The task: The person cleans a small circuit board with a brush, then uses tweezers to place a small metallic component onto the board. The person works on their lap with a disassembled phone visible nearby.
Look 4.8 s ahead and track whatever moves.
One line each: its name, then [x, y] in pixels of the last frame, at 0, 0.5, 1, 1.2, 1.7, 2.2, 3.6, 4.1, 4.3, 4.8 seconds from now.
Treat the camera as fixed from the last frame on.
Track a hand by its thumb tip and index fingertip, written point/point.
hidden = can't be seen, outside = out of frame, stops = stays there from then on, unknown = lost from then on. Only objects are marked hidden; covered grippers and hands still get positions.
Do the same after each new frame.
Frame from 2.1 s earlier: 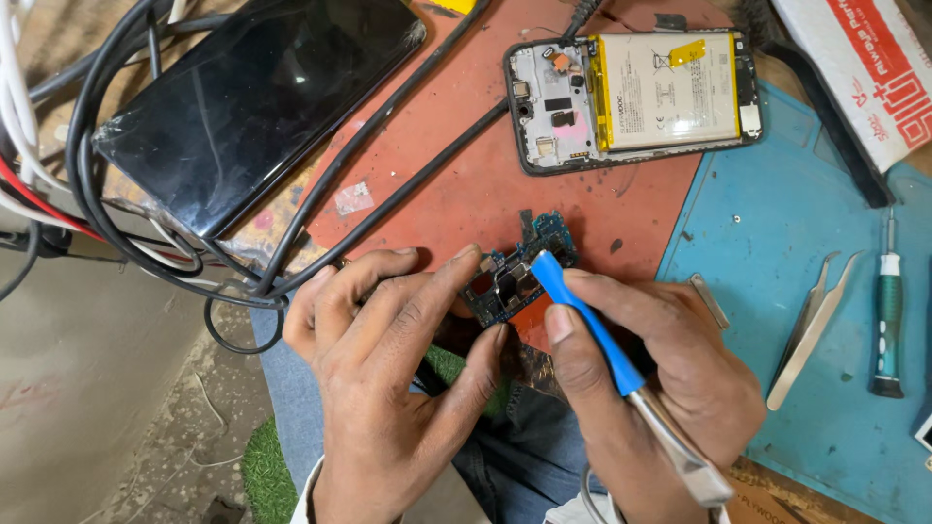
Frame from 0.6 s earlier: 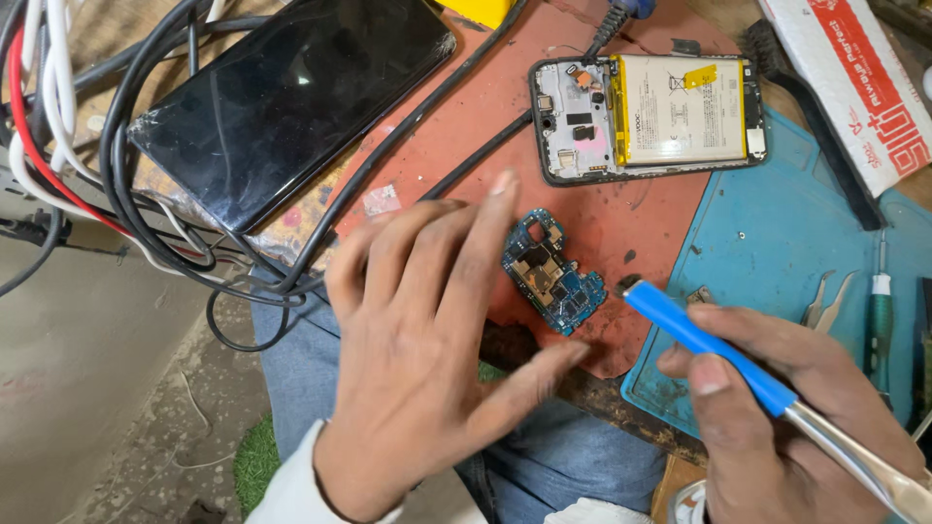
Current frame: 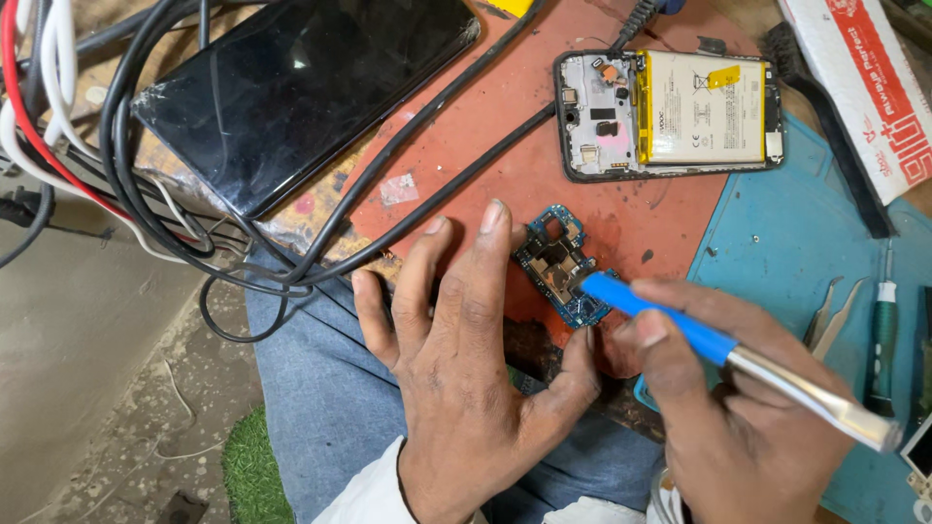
small blue circuit board: [565, 268] [568, 262] [574, 259] [574, 258] [580, 258] [575, 260] [584, 241] [587, 234] [589, 235] [586, 248]
blue-handled metal brush: [731, 351] [706, 340] [691, 331] [677, 318] [696, 322] [667, 280] [657, 260] [713, 237] [697, 242] [672, 273]
left hand: [580, 341]/[499, 221] [583, 327]/[514, 220] [584, 317]/[524, 225] [586, 314]/[528, 222] [589, 312]/[535, 225] [589, 311]/[535, 226] [589, 282]/[562, 217] [615, 273]/[561, 212] [615, 260]/[564, 197] [605, 291]/[546, 220]
right hand: [646, 311]/[660, 280] [639, 318]/[646, 292] [643, 302]/[645, 284] [637, 296]/[638, 281] [644, 298]/[643, 284] [611, 272]/[621, 262] [602, 268]/[612, 271] [675, 227]/[668, 242] [658, 225]/[661, 233] [622, 261]/[633, 257]

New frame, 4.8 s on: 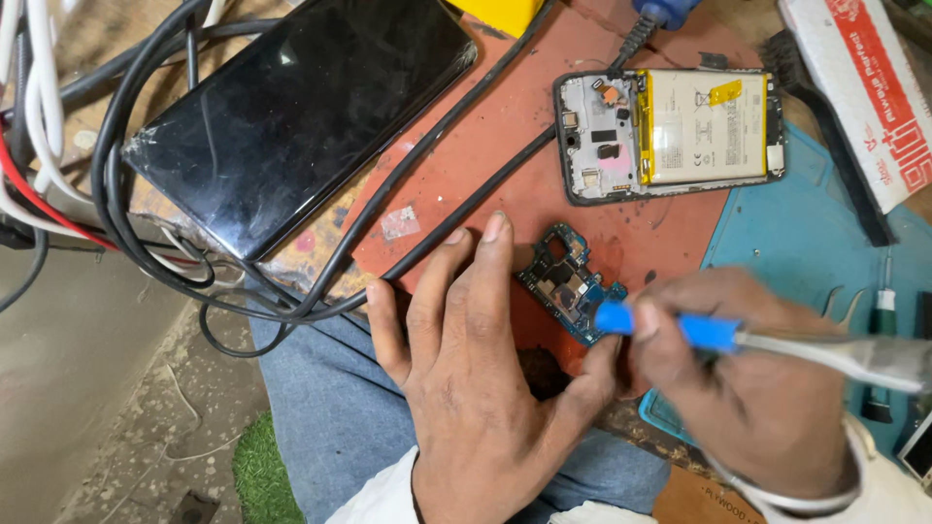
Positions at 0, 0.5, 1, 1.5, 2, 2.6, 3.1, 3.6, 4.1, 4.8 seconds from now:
small blue circuit board: [569, 285] [576, 290] [584, 295] [587, 305] [586, 307] [591, 309] [593, 309] [593, 313] stops
blue-handled metal brush: [737, 336] [702, 398] [723, 343] [756, 310] [737, 379] [746, 369] [735, 372] [742, 377] [745, 373] [769, 358]
left hand: [606, 359]/[491, 235] [606, 357]/[505, 251] [616, 360]/[527, 254] [633, 328]/[533, 212] [610, 370]/[529, 276] [616, 366]/[537, 271] [634, 352]/[549, 249] [618, 372]/[544, 275] [622, 367]/[546, 272] [626, 373]/[543, 272]
right hand: [637, 308]/[656, 298] [641, 324]/[655, 317] [626, 319]/[639, 316] [662, 279]/[677, 274] [650, 340]/[660, 329] [646, 325]/[653, 319] [654, 316]/[662, 313] [651, 331]/[664, 324] [643, 328]/[657, 324] [676, 320]/[692, 326]

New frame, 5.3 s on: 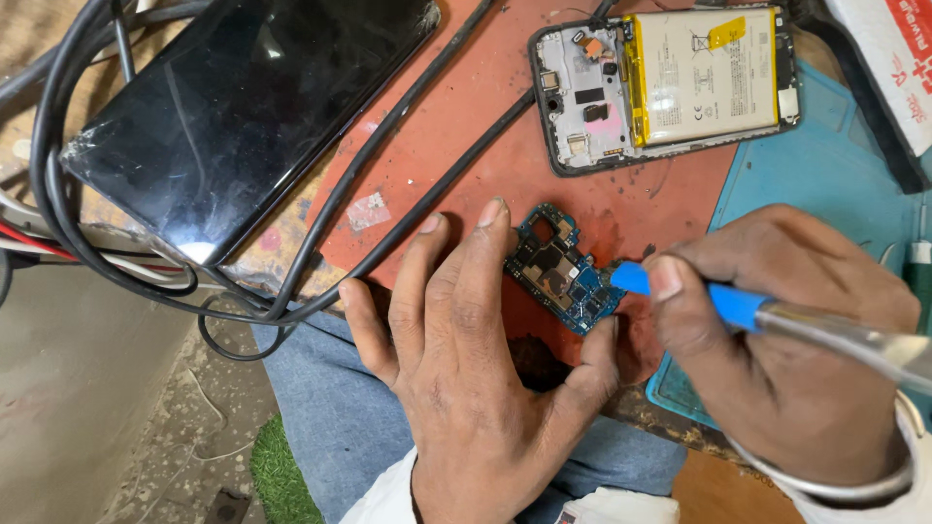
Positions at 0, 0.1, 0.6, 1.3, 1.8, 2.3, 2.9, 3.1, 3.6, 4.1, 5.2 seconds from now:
blue-handled metal brush: [762, 313] [729, 372] [741, 336] [751, 306] [752, 282] [748, 331] [745, 306] [733, 323] [731, 285] [741, 294] [782, 246]
left hand: [610, 338]/[485, 219] [609, 345]/[487, 219] [613, 340]/[489, 212] [609, 326]/[493, 207] [609, 322]/[492, 205] [611, 318]/[495, 205] [609, 315]/[499, 203] [606, 320]/[499, 207] [608, 313]/[503, 206] [607, 312]/[499, 207] [537, 327]/[449, 232]
right hand: [649, 292]/[669, 302] [645, 303]/[659, 309] [629, 295]/[645, 298] [634, 269]/[660, 264] [643, 263]/[661, 254] [641, 271]/[656, 271] [636, 276]/[652, 259] [630, 276]/[641, 268] [625, 263]/[639, 234] [637, 261]/[650, 249] [757, 309]/[789, 267]

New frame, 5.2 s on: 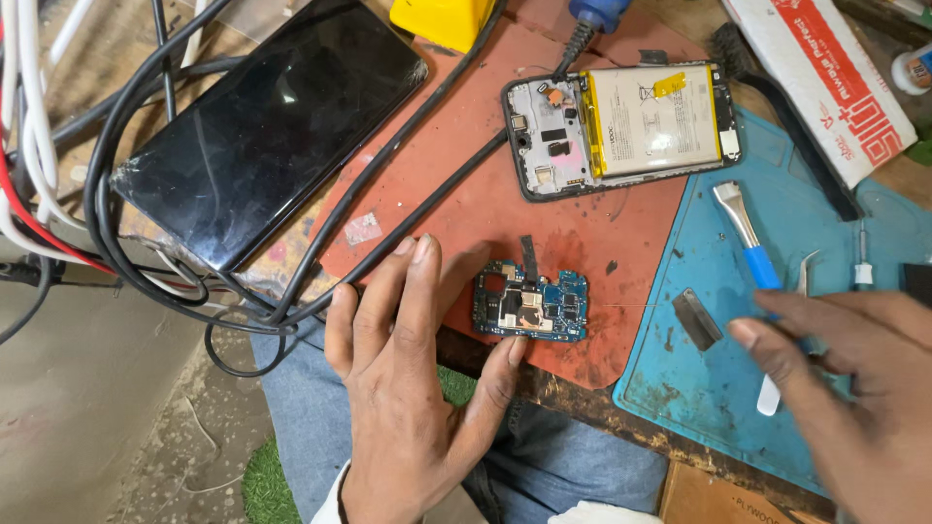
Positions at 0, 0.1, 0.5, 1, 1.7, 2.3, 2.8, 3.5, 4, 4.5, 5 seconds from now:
small blue circuit board: [530, 303] [534, 305] [533, 315] [529, 325] [530, 337] [527, 342] [527, 341] [527, 342] [518, 346] [526, 343] [532, 342]
small flat metal plate: [696, 319] [696, 319] [688, 326] [611, 334] [572, 334] [571, 342] [574, 339] [571, 341] [549, 331] [565, 359] [552, 405]
left hand: [515, 348]/[422, 248] [516, 350]/[422, 249] [520, 366]/[425, 262] [536, 402]/[457, 280] [530, 419]/[470, 305] [532, 420]/[471, 313] [526, 418]/[453, 295] [527, 421]/[453, 293] [522, 422]/[448, 292] [530, 421]/[462, 299] [479, 420]/[479, 410]
right hand: [745, 335]/[775, 292] [711, 353]/[739, 309] [710, 363]/[729, 332] [620, 370]/[647, 317] [577, 368]/[607, 318] [570, 384]/[597, 332] [576, 368]/[600, 320] [575, 371]/[599, 326] [554, 364]/[580, 315] [578, 389]/[595, 343] [555, 423]/[572, 372]

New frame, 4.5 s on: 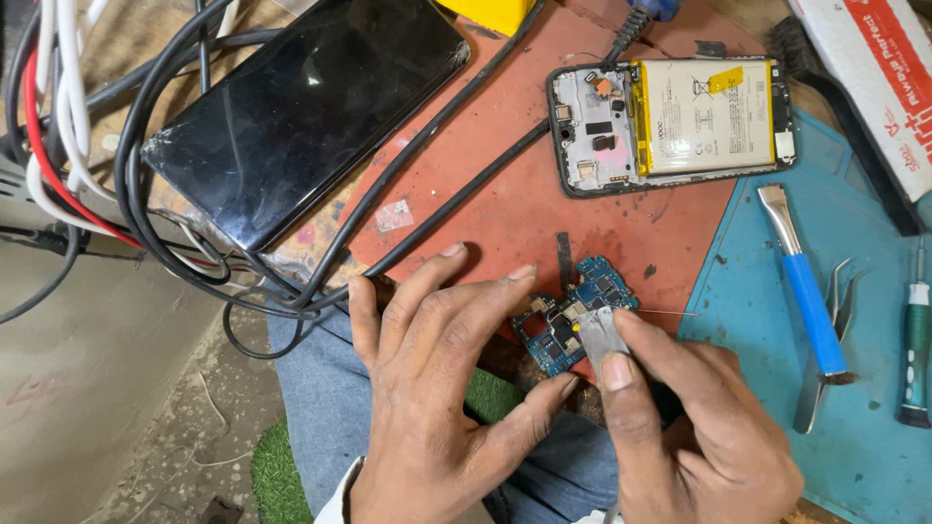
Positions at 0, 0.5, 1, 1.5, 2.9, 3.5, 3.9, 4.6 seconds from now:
small flat metal plate: [601, 336] [592, 374] [627, 327] [619, 326] [620, 330] stops
left hand: [571, 387]/[520, 274] [530, 381]/[528, 374] [552, 409]/[492, 319] [567, 385]/[521, 325] [570, 381]/[542, 353] stops
right hand: [613, 363]/[631, 323] [594, 390]/[613, 345] [640, 358]/[668, 322] [625, 354]/[656, 321] [633, 353]/[653, 323] [644, 362]/[665, 335] [638, 351]/[655, 325] [638, 359]/[658, 328]

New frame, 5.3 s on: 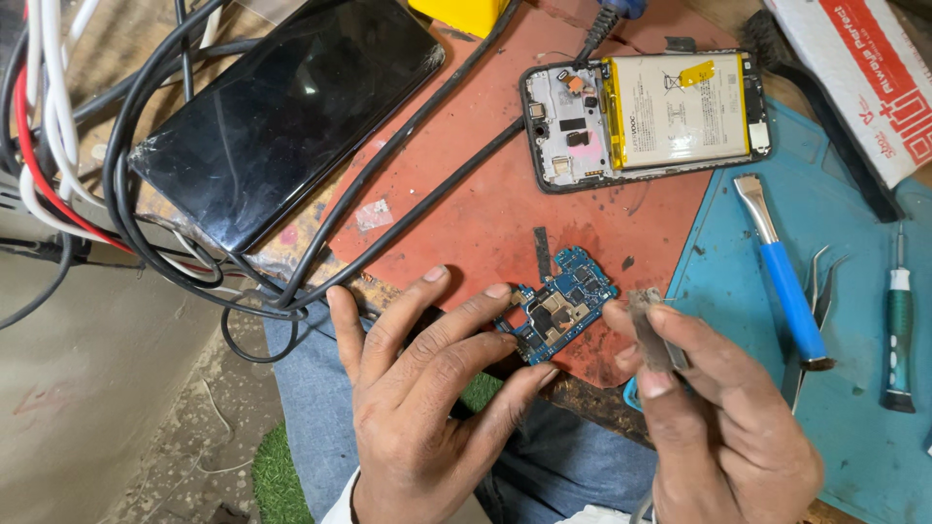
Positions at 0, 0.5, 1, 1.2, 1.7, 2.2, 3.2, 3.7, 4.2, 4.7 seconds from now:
small blue circuit board: [558, 306] [557, 307] [554, 307] [552, 307] [545, 308] [545, 310] [542, 310] stops
small flat metal plate: [655, 329] [675, 342] [616, 313] [608, 313] [594, 309] [593, 310] [585, 314] stops
left hand: [544, 375]/[510, 347] [543, 378]/[506, 351] [541, 374]/[501, 344] [540, 374]/[502, 345] [532, 365]/[493, 340] [533, 367]/[494, 345] [530, 366]/[489, 341] stops
right hand: [654, 365]/[664, 320] [669, 338]/[685, 312] [616, 345]/[653, 309] [607, 342]/[642, 311] [594, 341]/[625, 309] [599, 341]/[623, 312] [593, 343]/[614, 316] stops

